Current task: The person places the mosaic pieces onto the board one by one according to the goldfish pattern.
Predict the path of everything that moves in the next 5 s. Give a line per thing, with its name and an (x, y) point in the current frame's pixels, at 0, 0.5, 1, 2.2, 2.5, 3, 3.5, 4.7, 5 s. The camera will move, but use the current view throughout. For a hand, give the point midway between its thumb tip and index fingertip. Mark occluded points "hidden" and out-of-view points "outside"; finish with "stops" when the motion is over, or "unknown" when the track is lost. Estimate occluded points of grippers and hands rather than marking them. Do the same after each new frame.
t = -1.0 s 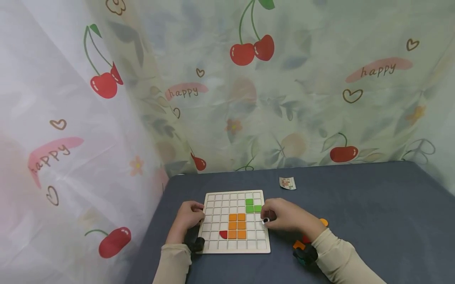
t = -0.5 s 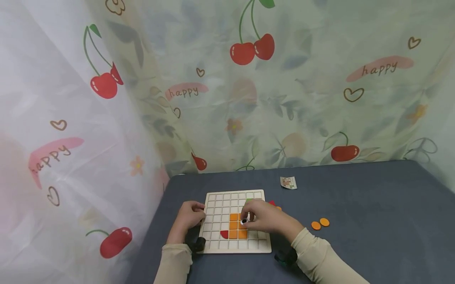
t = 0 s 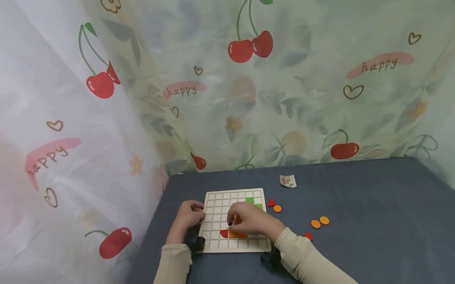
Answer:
right hand: (230, 223) (225, 223) (223, 223) (236, 226) (248, 225) (272, 222) (292, 221) (296, 241) (294, 242)

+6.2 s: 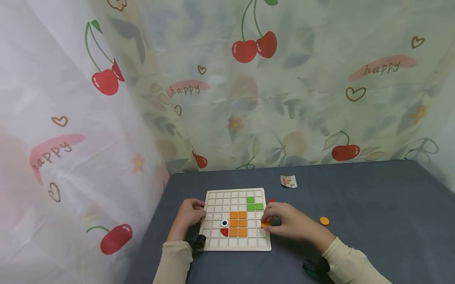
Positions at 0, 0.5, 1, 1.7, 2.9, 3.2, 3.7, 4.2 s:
orange square tile: (265, 225) (241, 221) (228, 214) stops
right hand: (262, 223) (237, 218) (226, 213) (224, 214) (231, 219) (242, 221) (265, 207) (268, 204)

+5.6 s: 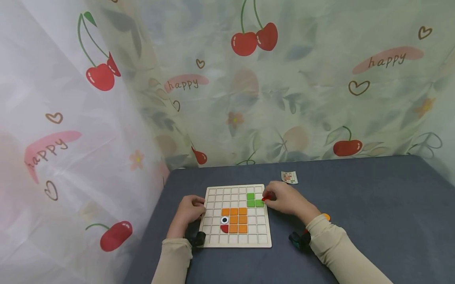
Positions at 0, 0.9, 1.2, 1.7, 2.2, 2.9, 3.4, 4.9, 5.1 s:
red quarter-circle tile: (266, 198) (229, 203) stops
right hand: (263, 198) (228, 203) (225, 204) (226, 204) (226, 204) (256, 196) (291, 209) (300, 235) (298, 235)

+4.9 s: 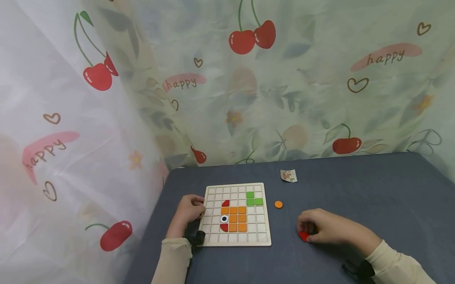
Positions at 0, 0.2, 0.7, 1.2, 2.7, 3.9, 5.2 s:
red quarter-circle tile: (304, 236) (301, 235) (280, 224) (252, 222) (251, 228) stops
right hand: (299, 233) (297, 233) (277, 223) (253, 220) (252, 226) (252, 224) (299, 210)

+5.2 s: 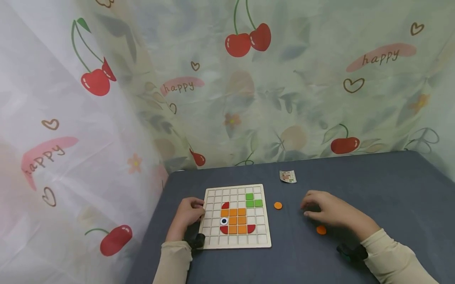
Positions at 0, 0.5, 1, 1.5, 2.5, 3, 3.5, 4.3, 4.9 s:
orange round tile: (324, 215) (324, 215) (324, 216) (316, 213) (248, 216) (224, 227) (216, 230) stops
right hand: (298, 210) (318, 210) (320, 215) (312, 212) (248, 214) (224, 225) (216, 228) (217, 227) (236, 226)

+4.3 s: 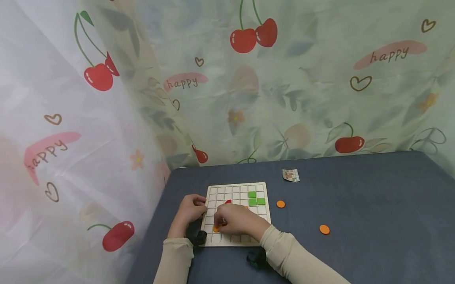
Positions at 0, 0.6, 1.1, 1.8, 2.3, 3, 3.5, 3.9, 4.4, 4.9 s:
orange round tile: (324, 230) (324, 230) (324, 230) (324, 230) (325, 230) (326, 232) (314, 229) (291, 226) (248, 225) (220, 219)
right hand: (219, 225) (238, 224) (268, 227) (304, 225) (314, 228) (318, 230) (307, 227) (287, 223) (248, 221) (219, 218)

